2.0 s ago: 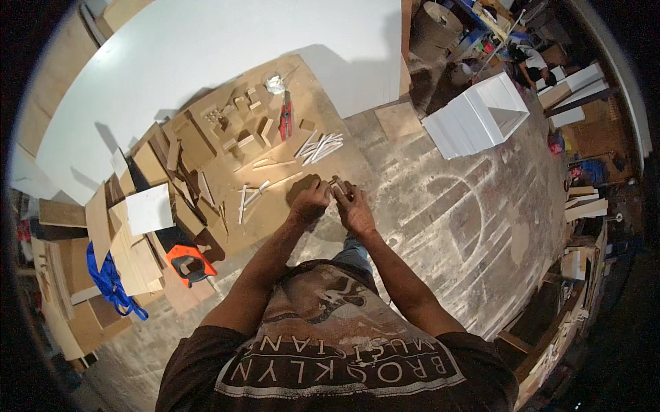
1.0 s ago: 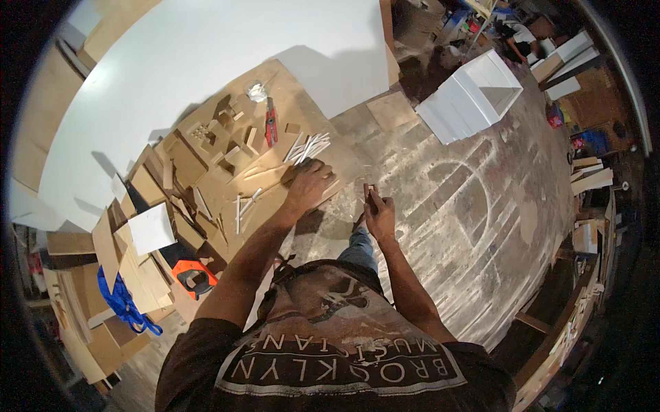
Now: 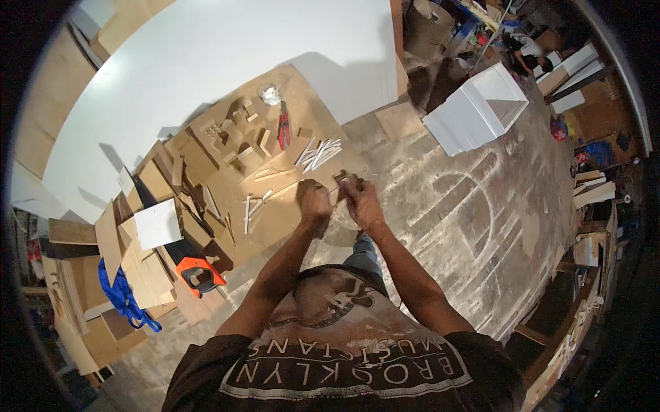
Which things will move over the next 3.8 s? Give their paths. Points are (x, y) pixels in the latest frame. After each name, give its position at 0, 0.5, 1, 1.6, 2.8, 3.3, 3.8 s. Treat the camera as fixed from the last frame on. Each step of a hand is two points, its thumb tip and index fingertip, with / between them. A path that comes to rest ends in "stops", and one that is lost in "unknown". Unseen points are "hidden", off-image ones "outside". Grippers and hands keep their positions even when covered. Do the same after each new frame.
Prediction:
small wooden hand plane: (349, 185) (354, 180) (339, 189) (356, 181) (372, 182) (371, 205) (343, 200)
left hand: (327, 197)/(325, 193) (328, 200)/(326, 197) (327, 198)/(325, 191) (323, 198)/(323, 194) (321, 189)/(320, 184) (296, 200)/(295, 197) (246, 230)/(242, 222)
right hand: (348, 198)/(346, 180) (353, 193)/(347, 175) (339, 202)/(331, 184) (357, 192)/(354, 174) (375, 196)/(370, 176) (368, 216)/(367, 197) (343, 210)/(341, 192)

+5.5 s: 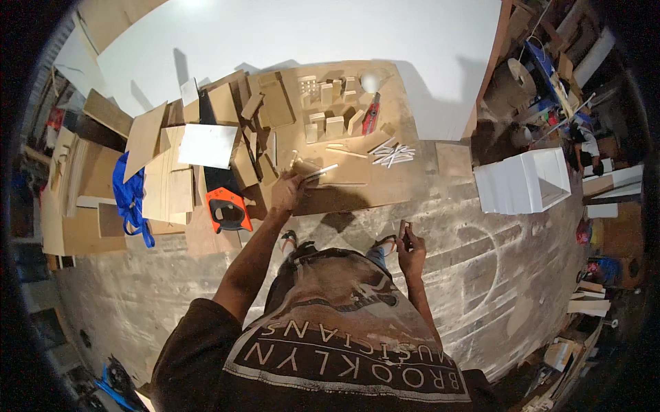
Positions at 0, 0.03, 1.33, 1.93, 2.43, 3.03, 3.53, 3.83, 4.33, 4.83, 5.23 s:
small wooden hand plane: (406, 233) (405, 231) (400, 206) (401, 189) (395, 194) (393, 190) (401, 193) (402, 189) (412, 188) (410, 177) (410, 177)
thin white-faced strip: (321, 171) (320, 171) (361, 180) (382, 191) hidden hidden (383, 194) (385, 193) (387, 193) (374, 188) (376, 192)
left hand: (302, 182)/(302, 176) (303, 181)/(304, 175) (355, 186)/(354, 184) (373, 196)/(371, 196) (376, 197)/(375, 197) (374, 197)/(371, 198) (375, 196)/(373, 198) (375, 194)/(372, 196) (374, 195)/(372, 195) (363, 195)/(363, 190) (364, 198)/(364, 192)
right hand: (399, 239)/(408, 227) (398, 239)/(407, 226) (391, 210)/(399, 198) (392, 200)/(400, 181) (387, 205)/(390, 187) (387, 201)/(387, 183) (393, 205)/(397, 187) (396, 201)/(401, 185) (401, 197)/(406, 181) (382, 193)/(378, 187) (383, 194)/(383, 192)

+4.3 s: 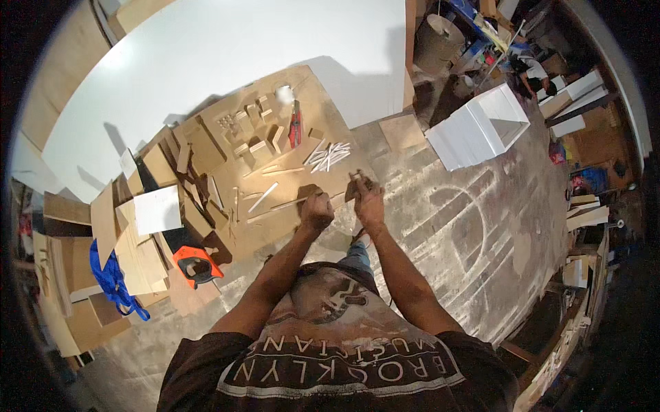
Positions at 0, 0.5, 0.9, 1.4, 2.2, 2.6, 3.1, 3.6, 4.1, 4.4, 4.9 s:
small wooden hand plane: (361, 182) (353, 174) (353, 174) (353, 174) (353, 174) (353, 174) (352, 174) (354, 186) (360, 192) (339, 196) (351, 189)
thin white-faced strip: (336, 197) (321, 197) (324, 199) (325, 204) (330, 206) (325, 208) (322, 201) (324, 199) (330, 198) stops
right hand: (355, 193)/(354, 176) (332, 198)/(327, 193) (335, 198)/(334, 196) (331, 204)/(331, 200) (341, 203)/(339, 198) (341, 202)/(342, 198) (356, 182)/(357, 172) (350, 197)/(350, 183) (357, 200)/(358, 184) (341, 208)/(335, 191) (358, 202)/(351, 185)

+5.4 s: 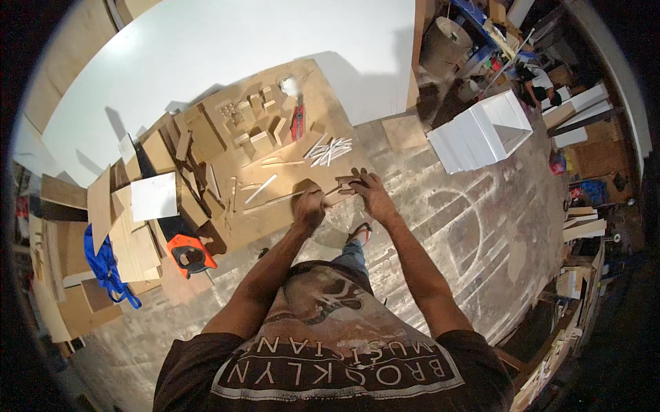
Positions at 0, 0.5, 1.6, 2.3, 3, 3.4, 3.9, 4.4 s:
small wooden hand plane: (351, 182) (339, 188) (333, 191) (353, 184) (337, 190) (356, 179) (346, 187) (341, 187)
right hand: (362, 193)/(351, 183) (354, 197)/(342, 187) (338, 202)/(331, 188) (353, 194)/(349, 179) (338, 204)/(332, 189) (356, 190)/(350, 170) (348, 199)/(340, 181) (343, 199)/(334, 180)

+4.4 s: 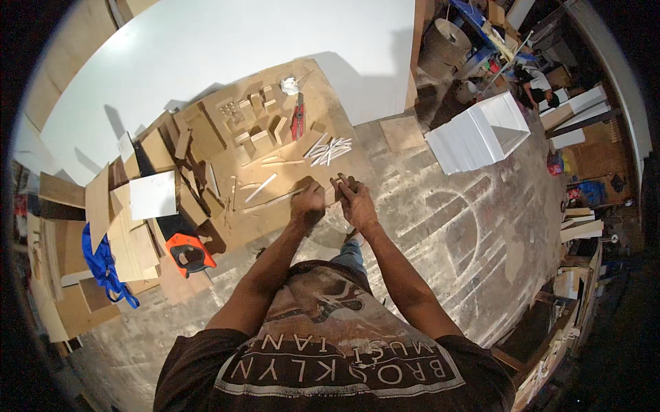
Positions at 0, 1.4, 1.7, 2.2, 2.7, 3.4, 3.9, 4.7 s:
small wooden hand plane: (342, 186) (330, 187) (335, 187) (344, 179) (339, 184) (337, 187) (367, 181) (376, 204)
left hand: (321, 198)/(319, 192) (320, 200)/(321, 195) (322, 202)/(323, 199) (321, 200)/(321, 198) (320, 203)/(322, 200) (321, 202)/(321, 199) (318, 198)/(318, 196) (237, 199)/(236, 196)
right hand: (344, 198)/(335, 180) (336, 200)/(327, 184) (341, 201)/(330, 184) (346, 193)/(342, 175) (339, 198)/(333, 180) (338, 199)/(331, 184) (366, 194)/(361, 177) (370, 211)/(375, 200)

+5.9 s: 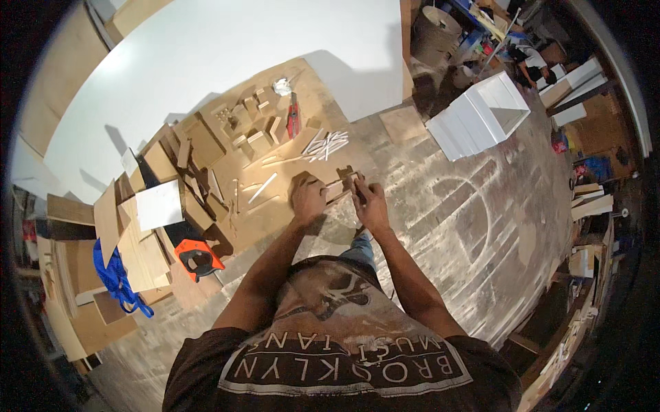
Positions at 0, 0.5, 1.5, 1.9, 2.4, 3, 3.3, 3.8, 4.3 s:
small wooden hand plane: (357, 185) (344, 180) (328, 188) (342, 179) (351, 170) (340, 185) (348, 183) (336, 191) (334, 191)
long thin wooden stick: (332, 184) (326, 191) (328, 186) (325, 188) (330, 187) (327, 192) (329, 190) (324, 196) (323, 192)
left hand: (327, 189)/(322, 189) (324, 198)/(317, 200) (320, 198)/(319, 199) (319, 198)/(319, 200) (321, 200)/(320, 199) (319, 204)/(323, 200) (317, 204)/(322, 200) (318, 203)/(320, 200) (323, 202)/(322, 201)
right hand: (356, 196)/(359, 179) (344, 193)/(336, 174) (333, 199)/(322, 180) (347, 190)/(337, 175) (350, 187)/(345, 168) (345, 194)/(336, 179) (350, 196)/(344, 178) (340, 203)/(332, 182) (343, 206)/(338, 184)

